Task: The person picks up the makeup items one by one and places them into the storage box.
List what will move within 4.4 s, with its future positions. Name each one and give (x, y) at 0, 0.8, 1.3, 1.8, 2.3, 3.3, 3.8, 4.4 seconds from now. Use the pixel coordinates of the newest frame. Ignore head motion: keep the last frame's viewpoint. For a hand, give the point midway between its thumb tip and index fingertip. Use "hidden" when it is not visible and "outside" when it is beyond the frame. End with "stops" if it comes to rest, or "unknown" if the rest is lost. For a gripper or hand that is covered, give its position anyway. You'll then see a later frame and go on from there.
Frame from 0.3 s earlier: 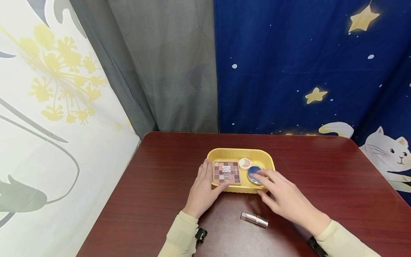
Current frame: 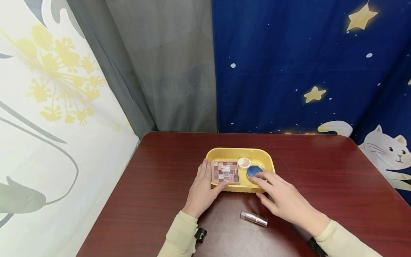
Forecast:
silver lipstick tube: (254, 219) (254, 219) (254, 219) (254, 219) (252, 219) (252, 220) (252, 215) (254, 208)
right hand: (250, 188) (248, 201) (249, 206) (249, 211) (247, 217) (249, 223) (249, 218) (250, 208)

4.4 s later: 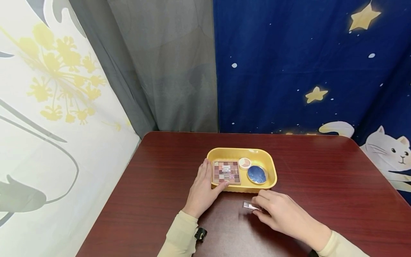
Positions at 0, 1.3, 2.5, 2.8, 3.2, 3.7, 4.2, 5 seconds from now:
silver lipstick tube: (255, 208) (256, 191) (258, 171) (256, 173) (255, 172) (255, 175) (254, 181) (253, 183)
right hand: (250, 209) (253, 194) (253, 174) (251, 176) (249, 176) (249, 179) (253, 181) (252, 183)

